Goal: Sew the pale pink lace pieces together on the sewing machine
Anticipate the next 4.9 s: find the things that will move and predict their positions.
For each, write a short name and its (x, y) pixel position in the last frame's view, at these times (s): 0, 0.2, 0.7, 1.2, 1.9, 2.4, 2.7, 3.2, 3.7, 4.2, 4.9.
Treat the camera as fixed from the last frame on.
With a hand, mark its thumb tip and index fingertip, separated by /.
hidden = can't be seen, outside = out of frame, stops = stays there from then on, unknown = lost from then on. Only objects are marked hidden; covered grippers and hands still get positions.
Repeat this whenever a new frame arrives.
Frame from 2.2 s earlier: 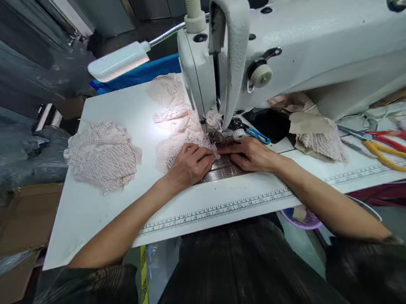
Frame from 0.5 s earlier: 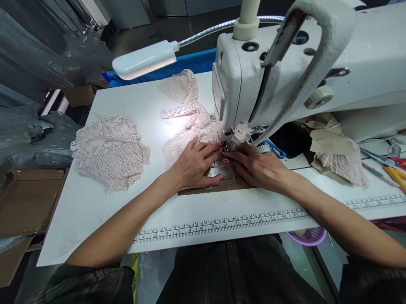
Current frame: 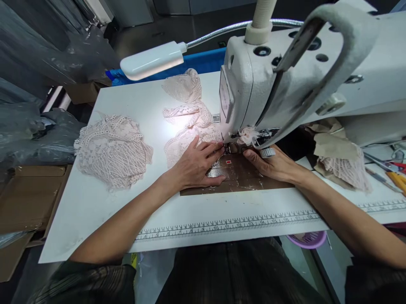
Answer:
pale pink lace piece: (189, 133) (190, 130) (197, 107) (196, 120) stops
pale pink lace piece: hidden hidden hidden (108, 163) (184, 179) (195, 186) (193, 183) (234, 234) (200, 217) (204, 189) (201, 189)
left hand: (225, 179)/(225, 152) (221, 168)/(224, 151) (214, 132)/(215, 131) (158, 171)/(157, 157) (181, 185)/(181, 183) (180, 169)/(182, 162) (180, 165)/(175, 169) (243, 225)/(248, 196) (184, 181)/(185, 162) (226, 202)/(233, 174) (219, 179)/(227, 168)
right hand: (244, 153)/(245, 157) (247, 153)/(255, 159) (248, 155)/(242, 151) (242, 166)/(236, 152) (242, 165)/(237, 151) (244, 163)/(238, 151) (248, 160)/(239, 153) (244, 214)/(216, 200) (248, 196)/(240, 196) (242, 165)/(245, 169) (238, 178)/(234, 172)

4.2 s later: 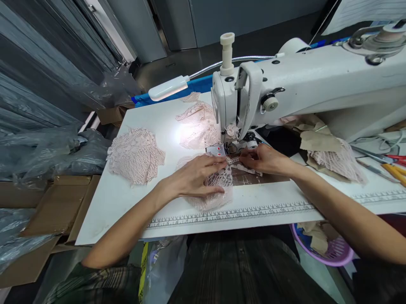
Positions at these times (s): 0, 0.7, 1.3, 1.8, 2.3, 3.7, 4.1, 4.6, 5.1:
pale pink lace piece: (207, 182) (203, 180) (204, 178) (204, 176) (205, 176) (204, 176) (204, 176) (204, 176) (204, 169)
left hand: (224, 190)/(230, 168) (218, 171)/(222, 160) (222, 178)/(226, 178) (225, 180)/(226, 179) (225, 181)/(228, 180) (224, 176)/(224, 162) (225, 177)/(225, 162) (225, 173)/(225, 159) (222, 169)/(226, 156)
right hand: (239, 161)/(242, 165) (234, 170)/(231, 166) (240, 157)/(236, 155) (234, 168)/(224, 159) (235, 167)/(225, 158) (238, 173)/(227, 170) (238, 173)/(226, 171) (238, 173)/(225, 170) (237, 170)/(226, 166)

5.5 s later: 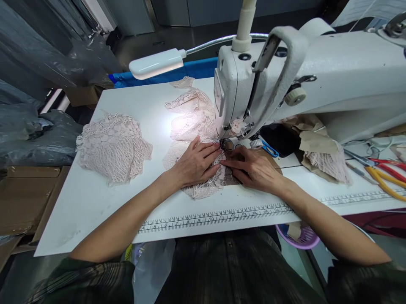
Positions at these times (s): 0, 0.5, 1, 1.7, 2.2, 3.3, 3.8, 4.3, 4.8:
pale pink lace piece: (199, 166) (198, 166) (199, 157) (200, 153) (198, 153) (197, 148) (201, 145) (198, 145) (196, 144)
left hand: (219, 167)/(222, 154) (220, 166)/(221, 153) (220, 160)/(219, 148) (209, 142)/(208, 138) (220, 172)/(222, 168) (222, 177)/(223, 173) (221, 181)/(224, 174) (223, 184)/(223, 177) (225, 182)/(222, 175)
right hand: (234, 168)/(221, 165) (234, 168)/(222, 163) (233, 165)/(221, 156) (241, 156)/(235, 150) (241, 158)/(233, 148) (235, 164)/(223, 157) stops

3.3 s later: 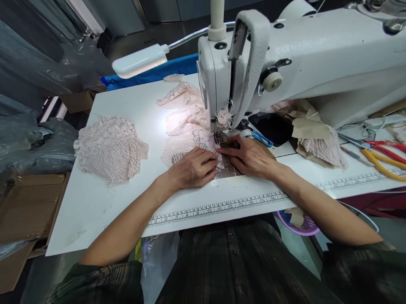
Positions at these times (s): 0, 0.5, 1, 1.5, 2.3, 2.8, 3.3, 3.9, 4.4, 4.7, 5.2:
pale pink lace piece: (190, 144) (191, 140) (191, 141) (190, 140) (189, 138) (187, 135) (187, 131) (185, 128) (186, 117) (185, 114) (184, 125)
left hand: (217, 170)/(218, 167) (217, 174)/(219, 167) (219, 177)/(219, 170) (220, 174)/(217, 168) (217, 165)/(218, 155) (215, 163)/(216, 149) (216, 160)/(216, 144) (216, 161)/(216, 142) (209, 146)/(211, 139) (195, 133)/(189, 127) (149, 149)/(146, 133)
right hand: (230, 157)/(217, 150) (230, 156)/(217, 151) (230, 158)/(217, 153) (229, 157)/(217, 151) (227, 154)/(217, 145) (229, 154)/(217, 147) (229, 154)/(220, 145) (230, 144)/(233, 144) (234, 145)/(229, 141) stops

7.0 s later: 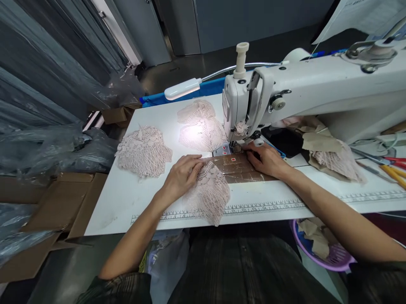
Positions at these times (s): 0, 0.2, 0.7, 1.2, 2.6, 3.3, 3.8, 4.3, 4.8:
pale pink lace piece: (206, 191) (209, 194) (212, 183) (210, 211) (215, 184) (210, 172) (213, 165) stops
left hand: (203, 169)/(206, 167) (206, 174)/(206, 173) (216, 170)/(218, 171) (204, 188)/(208, 186) (232, 160)/(231, 163) (226, 153)/(218, 148) (219, 179)/(218, 182) (233, 187)/(231, 185) (224, 181)/(229, 179)
right hand: (249, 154)/(242, 150) (249, 155)/(242, 150) (239, 167)/(229, 163) (235, 219)/(234, 217) (233, 172)/(232, 168) (223, 173)/(231, 175) (239, 163)/(227, 157) stops

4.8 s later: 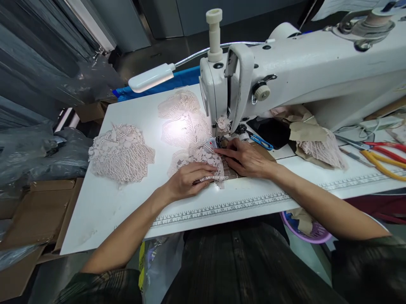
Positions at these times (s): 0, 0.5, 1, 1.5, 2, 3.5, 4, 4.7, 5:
left hand: (210, 181)/(215, 179) (205, 168)/(212, 165) (203, 162)/(208, 158) (215, 186)/(218, 181) (214, 188)/(212, 187) (215, 188)/(217, 183) (216, 179)/(215, 162) (218, 180)/(217, 160) (219, 179)/(216, 159)
right hand: (227, 160)/(214, 151) (233, 176)/(218, 179) (227, 186)/(215, 190) (231, 162)/(217, 159) (228, 162)/(215, 154) (233, 171)/(217, 170) stops

